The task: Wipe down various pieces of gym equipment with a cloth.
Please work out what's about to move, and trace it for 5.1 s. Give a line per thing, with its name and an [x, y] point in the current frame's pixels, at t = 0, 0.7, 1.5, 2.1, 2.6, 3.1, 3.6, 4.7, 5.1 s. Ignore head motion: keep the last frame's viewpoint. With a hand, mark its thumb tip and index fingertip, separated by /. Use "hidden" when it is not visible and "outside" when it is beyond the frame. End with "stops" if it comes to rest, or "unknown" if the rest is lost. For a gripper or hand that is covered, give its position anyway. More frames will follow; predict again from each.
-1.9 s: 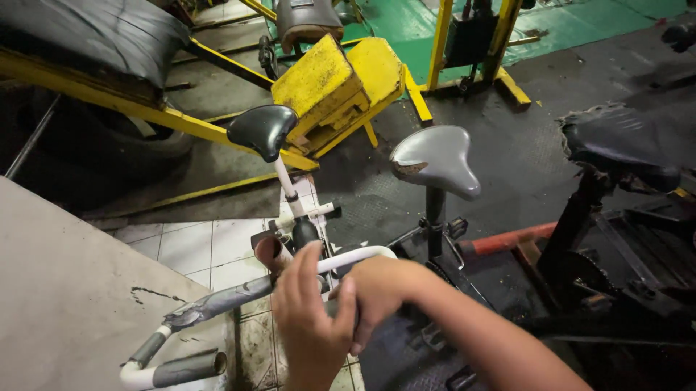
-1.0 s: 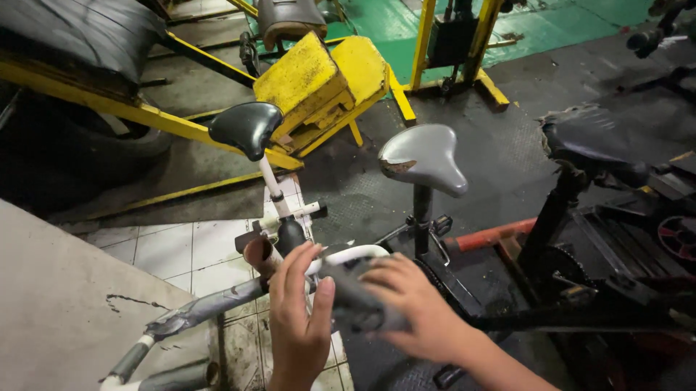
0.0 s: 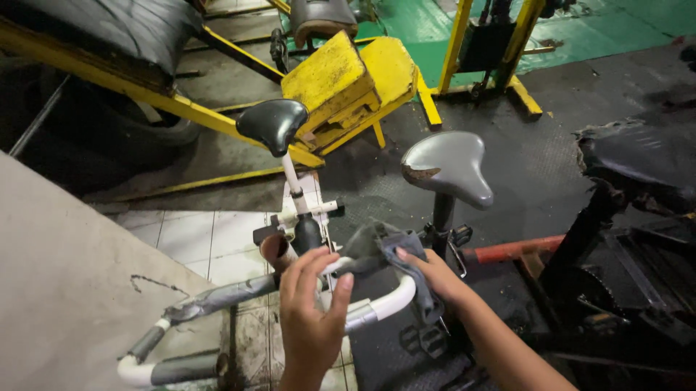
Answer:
gray cloth: [398, 258] [412, 277] [379, 292] [412, 253] [379, 299] [408, 247] [429, 271] [405, 248] [415, 248]
left hand: [345, 279]/[332, 259] [351, 278]/[339, 255] [352, 271]/[345, 257] [355, 267]/[348, 258] [351, 268]/[348, 258] [356, 263]/[352, 255] [354, 263]/[350, 252] [369, 267]/[364, 254] [361, 266]/[359, 254]
right hand: [402, 253]/[392, 263] [411, 280]/[406, 270] [377, 314]/[382, 290] [418, 248]/[405, 263] [375, 323]/[379, 292] [408, 241]/[400, 253] [441, 282]/[430, 281] [416, 238]/[409, 250] [414, 247]/[408, 258]

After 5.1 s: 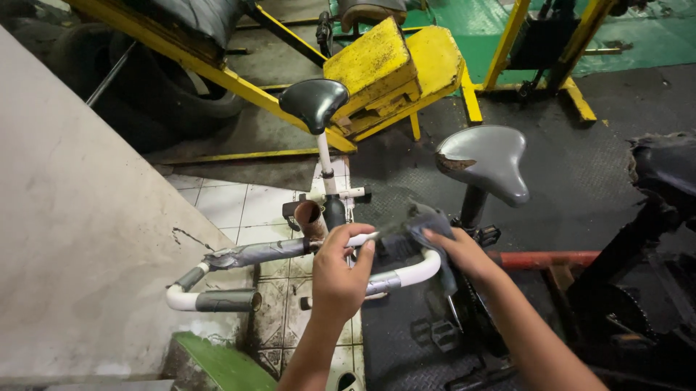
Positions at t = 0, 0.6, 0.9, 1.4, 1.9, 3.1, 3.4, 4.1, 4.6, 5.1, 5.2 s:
gray cloth: [428, 234] [374, 262] [216, 335] [254, 301] [349, 274] [365, 292] [368, 260] [399, 230] [349, 277] [409, 230] [423, 263]
left hand: [369, 241]/[369, 230] [274, 284]/[271, 250] [201, 329]/[198, 306] [173, 363]/[176, 334] outside [350, 301]/[339, 253] [351, 287]/[337, 247] [346, 286]/[325, 233] [349, 274]/[327, 232] [331, 268]/[329, 234] [330, 270]/[329, 234]
right hand: [428, 232]/[420, 242] [390, 235]/[388, 247] [266, 344]/[231, 320] [297, 282]/[253, 269] [382, 296]/[344, 284] [389, 312]/[388, 282] [415, 282]/[393, 235] [406, 249]/[399, 243] [361, 310]/[368, 277] [417, 249]/[411, 255] [417, 262]/[413, 272]

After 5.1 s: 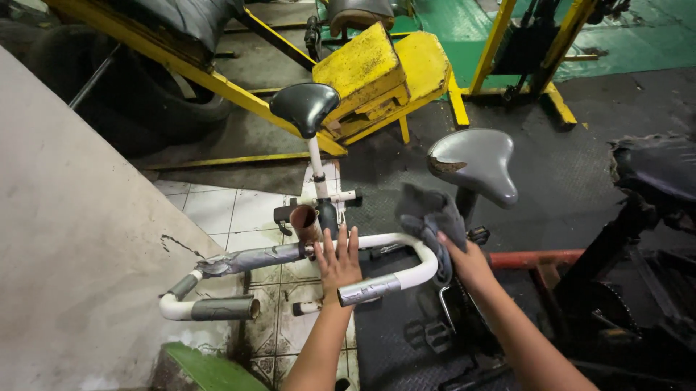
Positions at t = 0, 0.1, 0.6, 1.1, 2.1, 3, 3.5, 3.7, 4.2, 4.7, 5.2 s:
gray cloth: [432, 219] [446, 252] [446, 240] [411, 257] [443, 219] [386, 246] [417, 232] [449, 260] [415, 270] [344, 281] [316, 271]
white exercise bike with black saddle: [326, 216] [326, 216] [326, 216] [326, 216] [326, 216] [326, 216] [326, 216] [326, 216] [334, 221] [300, 234] [273, 245]
left hand: [352, 261]/[351, 226] [352, 264]/[351, 226] [368, 278]/[350, 224] [373, 278]/[351, 223] [373, 278]/[354, 223] [393, 289]/[359, 241] [377, 286]/[367, 242] [375, 272]/[365, 240] [375, 269]/[370, 253] [313, 280]/[306, 269] [279, 285]/[275, 276]
right hand: [442, 237]/[434, 245] [441, 251]/[435, 262] [454, 245]/[445, 248] [417, 249]/[414, 244] [455, 238]/[443, 239] [393, 250]/[392, 237] [436, 248]/[431, 253] [454, 265]/[447, 267] [423, 249]/[410, 267] [336, 282]/[337, 278] [310, 276]/[310, 282]

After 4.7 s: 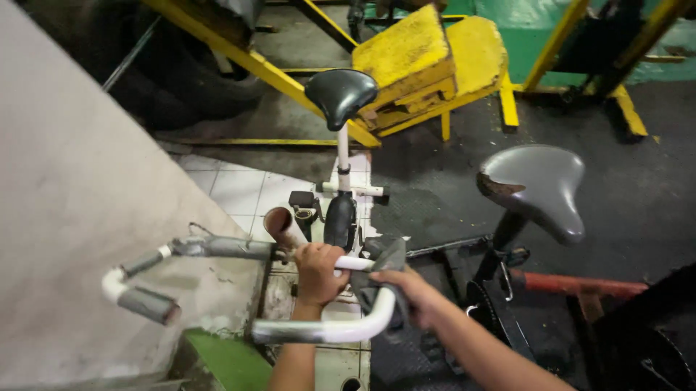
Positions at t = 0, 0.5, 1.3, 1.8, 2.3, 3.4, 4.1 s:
gray cloth: [381, 274] [350, 259] [320, 259] [403, 299] [425, 272] [458, 177] [453, 184]
white exercise bike with black saddle: [339, 220] [309, 227] [316, 223] stops
left hand: [346, 268]/[341, 256] [310, 269]/[308, 259] [344, 323]/[337, 287] [383, 331]/[374, 320] [400, 273]/[409, 271] [449, 209]/[442, 183] [440, 203]/[437, 178]
right hand: [373, 276]/[372, 270] [344, 264]/[342, 269] [338, 283]/[338, 275] [405, 305]/[400, 299] [467, 267]/[448, 266] [469, 198]/[492, 185] [452, 210]/[474, 186]

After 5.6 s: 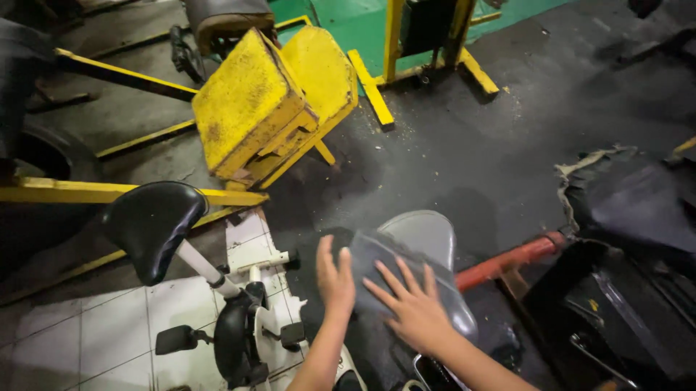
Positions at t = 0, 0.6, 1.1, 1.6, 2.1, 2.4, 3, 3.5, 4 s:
gray cloth: [397, 277] [416, 231] [428, 233] [366, 279] [225, 237] [221, 231] [232, 234] [210, 222] [231, 239]
left hand: [339, 250]/[322, 237] [375, 299]/[363, 285] [358, 297]/[353, 295] [338, 290]/[309, 258] [210, 253]/[187, 257] [202, 253]/[180, 260] [190, 250]/[163, 252] [196, 248]/[169, 247] [196, 250]/[174, 247]
right hand: [386, 323]/[367, 280] [396, 259]/[390, 220] [423, 266]/[416, 227] [370, 255]/[357, 270] [250, 217]/[246, 182] [217, 250]/[205, 235] [242, 257]/[216, 240] [200, 244]/[186, 219] [239, 269]/[219, 247]

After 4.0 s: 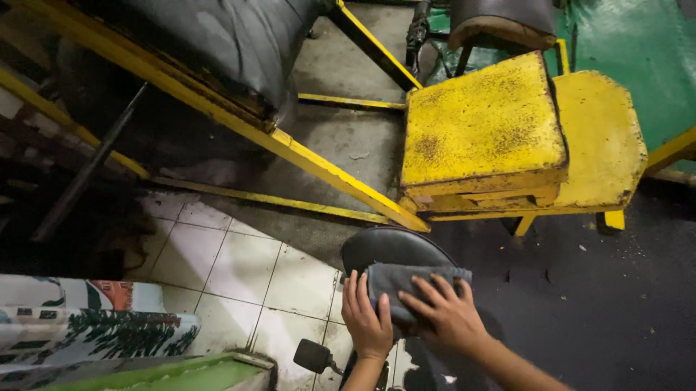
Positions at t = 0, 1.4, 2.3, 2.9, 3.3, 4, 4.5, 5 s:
gray cloth: [415, 291] [449, 295] outside outside outside outside outside outside
left hand: [384, 295]/[362, 275] [419, 302]/[401, 267] [594, 382]/[591, 363] outside outside outside outside outside
right hand: [412, 333]/[399, 292] [469, 311]/[466, 280] outside outside outside outside outside outside

